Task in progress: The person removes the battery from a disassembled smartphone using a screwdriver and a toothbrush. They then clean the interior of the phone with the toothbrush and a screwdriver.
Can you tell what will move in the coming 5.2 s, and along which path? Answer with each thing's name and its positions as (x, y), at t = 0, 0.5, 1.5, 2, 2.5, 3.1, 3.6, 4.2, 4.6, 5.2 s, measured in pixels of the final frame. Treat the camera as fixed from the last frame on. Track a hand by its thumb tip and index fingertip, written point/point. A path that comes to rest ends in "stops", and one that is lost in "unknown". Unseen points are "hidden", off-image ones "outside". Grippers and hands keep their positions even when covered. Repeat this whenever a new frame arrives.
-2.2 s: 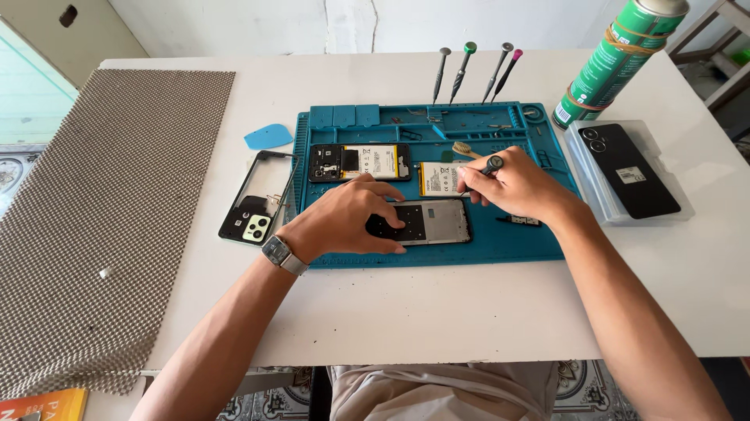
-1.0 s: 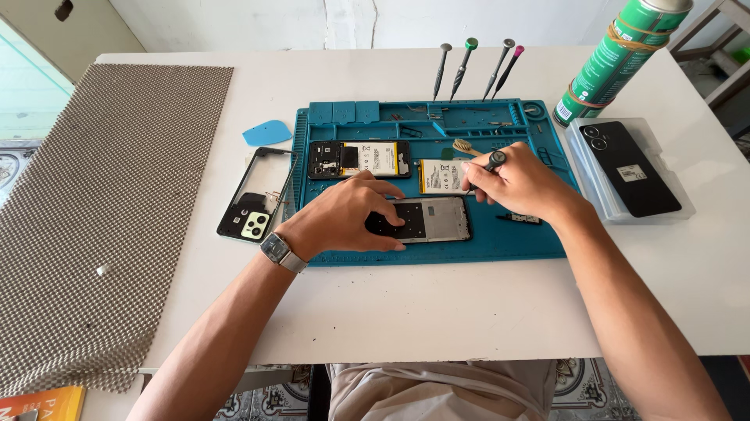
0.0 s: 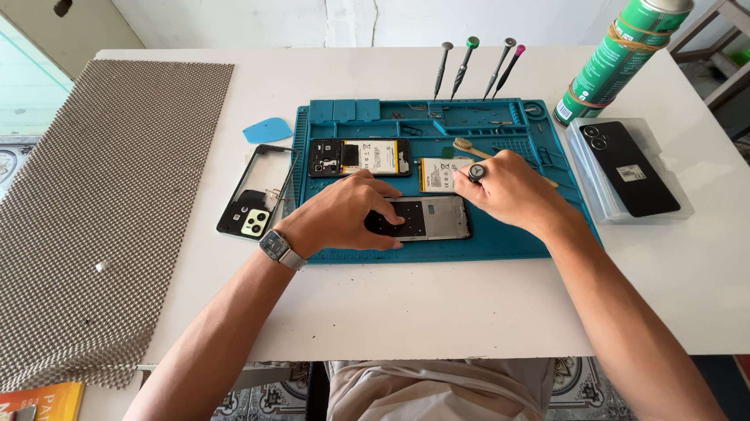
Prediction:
gray precision screwdriver: (472, 181) (470, 185) (469, 188) (471, 187) (473, 187) (471, 185) (476, 186) (456, 190) (456, 190) (443, 194)
right hand: (457, 177)/(484, 201) (455, 184)/(483, 207) (455, 189)/(480, 214) (457, 193)/(478, 216) (457, 193)/(476, 216) (459, 190)/(473, 214) (460, 187)/(470, 208) (439, 188)/(446, 214) (438, 188)/(444, 216) (433, 175)/(426, 205)

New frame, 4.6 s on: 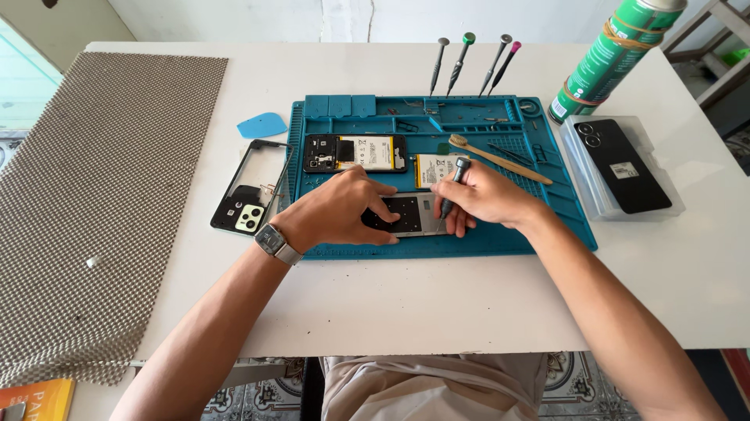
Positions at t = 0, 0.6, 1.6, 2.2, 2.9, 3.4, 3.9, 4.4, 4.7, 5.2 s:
phone display frame with silver and black back: (410, 215) (410, 216) (398, 150) (413, 227) stops
gray precision screwdriver: (454, 187) (441, 191) (449, 189) (444, 199) (494, 177) (489, 182) (488, 183) (488, 184) (484, 186) (479, 184)
left hand: (388, 245)/(392, 223) (386, 245)/(393, 220) (410, 196)/(361, 132) (385, 257)/(390, 192) (401, 264)/(404, 218) (407, 263)/(397, 200) (409, 267)/(410, 208) (408, 256)/(407, 207) stops
right hand: (436, 185)/(441, 213) (431, 172)/(424, 202) (420, 171)/(423, 175) (420, 207)/(417, 202) (472, 173)/(473, 194) (469, 181)/(478, 201) (469, 181)/(480, 202) (470, 184)/(481, 208) (467, 190)/(483, 212) (466, 181)/(479, 207)

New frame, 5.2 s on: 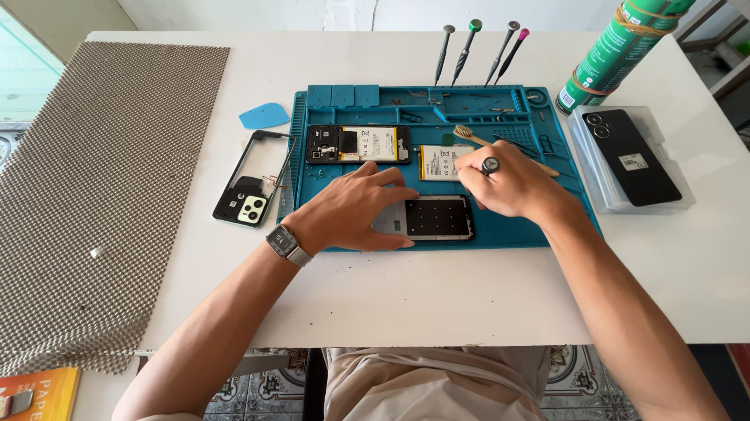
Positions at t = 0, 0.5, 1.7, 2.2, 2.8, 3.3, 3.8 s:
gray precision screwdriver: (484, 174) (485, 173) (481, 173) (474, 180) (450, 193) (428, 197) (414, 199)
left hand: (407, 246)/(411, 196) (406, 246)/(411, 195) (406, 247)/(413, 195) (407, 246)/(407, 220) (401, 260)/(416, 214) (379, 284)/(406, 213) (378, 287)/(404, 219)
right hand: (470, 172)/(484, 198) (470, 168)/(484, 197) (470, 168)/(485, 196) (458, 171)/(467, 194) (430, 187)/(436, 196) (404, 195)/(410, 204) (389, 197)/(398, 206)

